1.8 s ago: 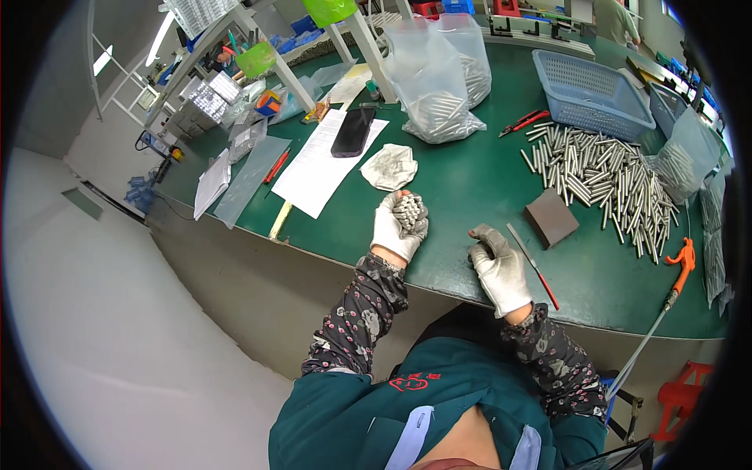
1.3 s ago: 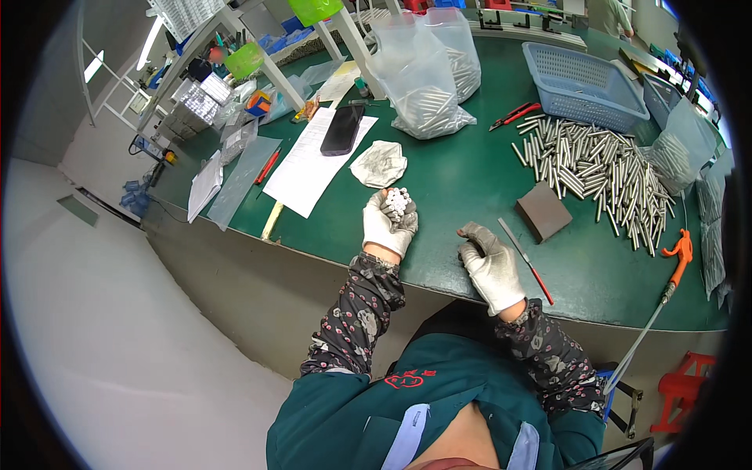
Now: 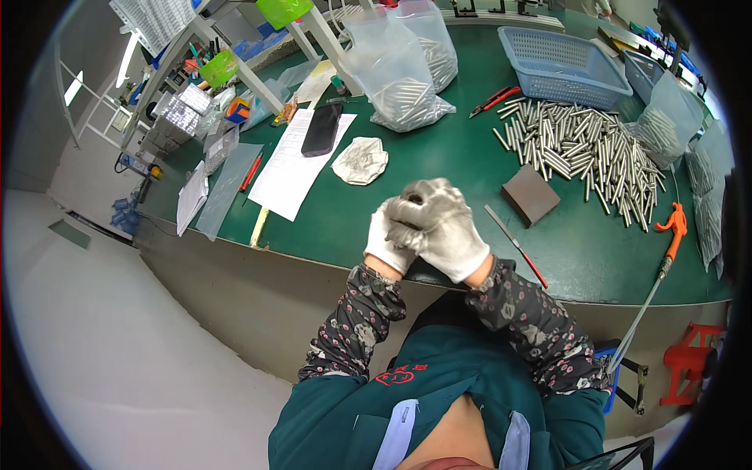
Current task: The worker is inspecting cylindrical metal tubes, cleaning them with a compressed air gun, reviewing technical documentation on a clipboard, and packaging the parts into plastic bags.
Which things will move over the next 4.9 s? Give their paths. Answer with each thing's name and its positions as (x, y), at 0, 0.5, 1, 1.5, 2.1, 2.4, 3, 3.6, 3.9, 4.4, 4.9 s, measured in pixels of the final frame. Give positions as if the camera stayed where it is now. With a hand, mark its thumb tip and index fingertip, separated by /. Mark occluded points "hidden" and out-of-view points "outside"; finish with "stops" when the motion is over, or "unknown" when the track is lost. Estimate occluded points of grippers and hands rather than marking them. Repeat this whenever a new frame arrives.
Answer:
bundle of small metal tubes: (410, 209) (413, 222) (400, 221) (335, 68) hidden hidden hidden hidden hidden hidden hidden
clear plastic bag of metal tubes: (395, 76) (395, 76) (395, 76) (395, 76) (395, 76) (395, 76) (395, 76) (395, 89) (398, 89) (387, 81) (371, 72)
left hand: (394, 195)/(408, 196) (400, 206)/(415, 202) (388, 197)/(398, 199) (314, 50)/(322, 53) (384, 66)/(385, 61) (381, 80)/(389, 77) (347, 60)/(379, 52) (345, 111)/(372, 83) (366, 94)/(358, 85) (345, 65)/(339, 59) (288, 111)/(285, 91)
right hand: (395, 227)/(399, 207) (414, 182)/(411, 187) (405, 220)/(417, 181) (442, 278)/(439, 261) (438, 291)/(436, 277) (437, 296)/(432, 285) (458, 303)/(448, 291) (424, 74)/(411, 49) (421, 74)/(419, 63) (412, 44)/(410, 43) (433, 119)/(395, 109)

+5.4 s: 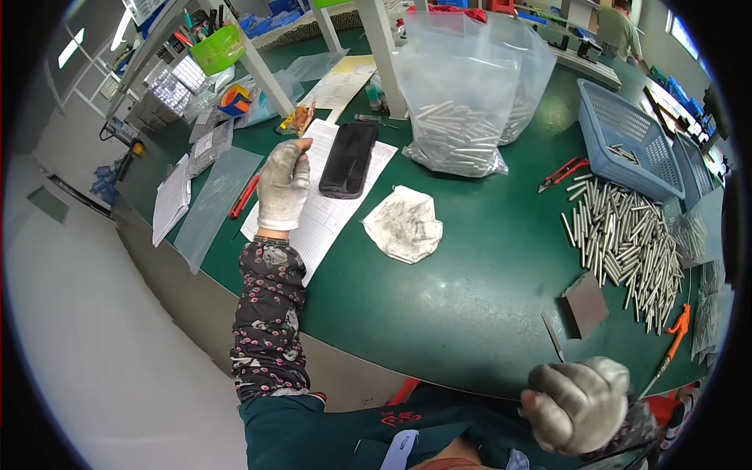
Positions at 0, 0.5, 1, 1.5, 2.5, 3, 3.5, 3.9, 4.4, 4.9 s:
left hand: (306, 154)/(311, 138) (345, 131)/(365, 124) (350, 136)/(377, 126) (344, 128)/(368, 118) (347, 136)/(372, 127) (327, 161)/(349, 148) (316, 173)/(346, 154) (312, 220)/(320, 209) (363, 245)/(358, 238) (429, 251)/(435, 229)
right hand: (533, 419)/(533, 396) (518, 401)/(517, 382) (519, 405)/(517, 386) (520, 407)/(516, 387) (521, 410)/(517, 389) (525, 406)/(518, 388) (519, 401)/(514, 385) (521, 390)/(523, 374) (553, 405)/(557, 384) (592, 437)/(599, 427)

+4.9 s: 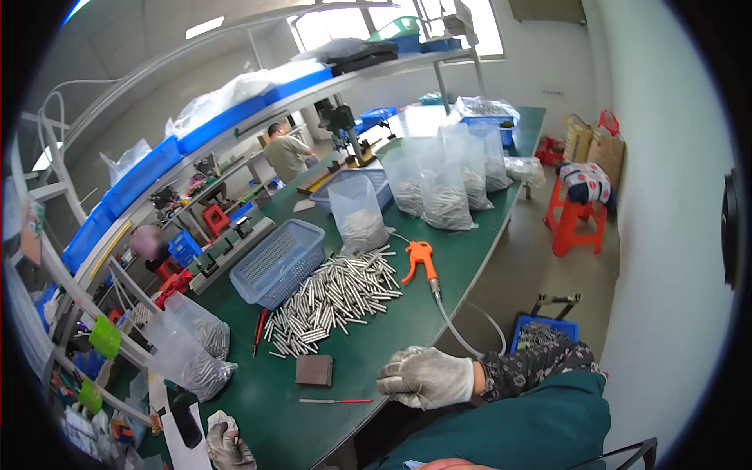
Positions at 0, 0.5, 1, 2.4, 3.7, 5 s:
left hand: (234, 436)/(226, 426) (275, 452)/(267, 447) (281, 453)/(273, 450) (240, 469)/(237, 467) unknown
right hand: (396, 397)/(383, 392) (391, 399)/(378, 397) (370, 396)/(366, 391) (292, 459)/(274, 457) outside outside

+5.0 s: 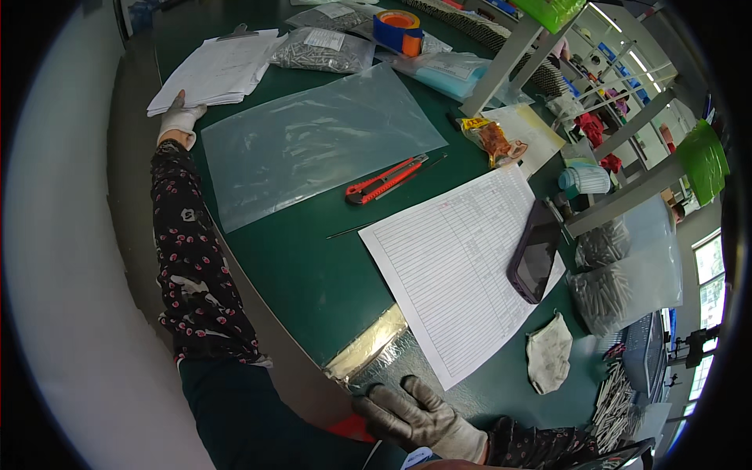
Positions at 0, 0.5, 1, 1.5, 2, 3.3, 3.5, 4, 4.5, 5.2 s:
blue clipboard with papers: (219, 68) (211, 53) (189, 94) (165, 109) outside (513, 462) (513, 458) outside outside outside
left hand: (205, 103)/(180, 92) (194, 113)/(177, 84) (142, 129)/(137, 134) (109, 167)/(118, 158) outside/(239, 441) (443, 444)/(477, 431) (449, 435)/(491, 422) (469, 445)/(507, 426) (516, 381)/(512, 369) (516, 387)/(526, 340)
right hand: (385, 421)/(359, 407) (385, 422)/(363, 403) (373, 432)/(351, 401) (370, 431)/(346, 401) outside outside outside outside outside/(582, 467) outside

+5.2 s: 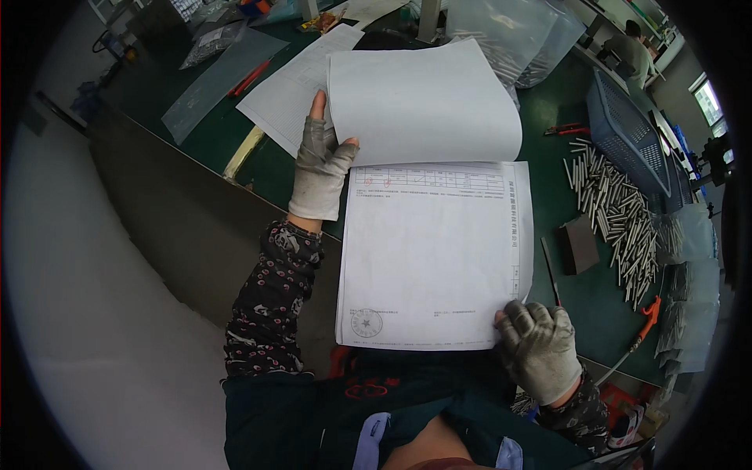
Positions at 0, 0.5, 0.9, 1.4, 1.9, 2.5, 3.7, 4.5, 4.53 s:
left hand: (356, 139)/(330, 97) (363, 155)/(368, 152) (367, 185)/(371, 166) (351, 141)/(352, 127) (357, 144)/(333, 97) (357, 149)/(361, 119) (353, 168)/(362, 143) (349, 135)/(337, 116) (350, 135)/(337, 112)
right hand: (503, 346)/(505, 319) (536, 317)/(543, 315) (569, 279)/(570, 273) (489, 357)/(498, 302) (513, 345)/(509, 335) (524, 324)/(529, 320) (585, 270)/(584, 264) (507, 355)/(504, 334) (508, 353)/(504, 333)

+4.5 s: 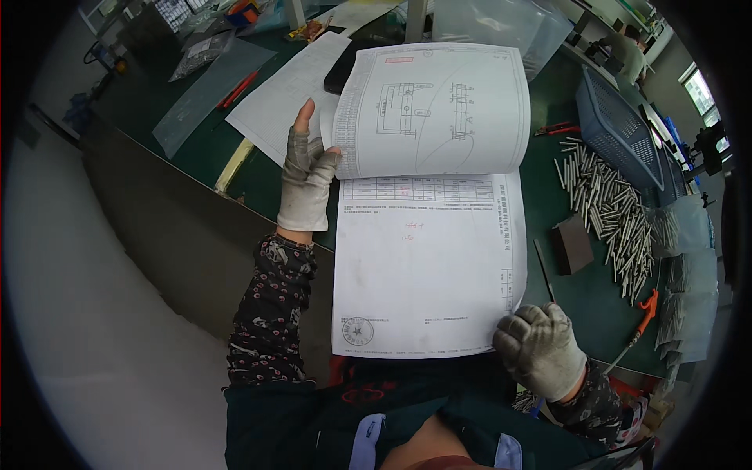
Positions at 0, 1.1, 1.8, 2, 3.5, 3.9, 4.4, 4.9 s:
blue clipboard with papers: (423, 235) (426, 237) (425, 238) (425, 237) (417, 230) (361, 175) (214, 47) (235, 57)
left hand: (339, 145)/(326, 122) (337, 149)/(347, 142) (334, 150)/(342, 144) (334, 151)/(342, 144) (340, 307)/(346, 278) (272, 292)/(278, 243) (178, 100)/(183, 96) (214, 76)/(216, 78)
right hand: (505, 355)/(501, 336) (500, 355)/(495, 334) (497, 359)/(495, 336) (497, 358)/(494, 335) (487, 332)/(461, 333) (502, 357)/(490, 340) (513, 319)/(517, 311) (500, 320)/(515, 303)

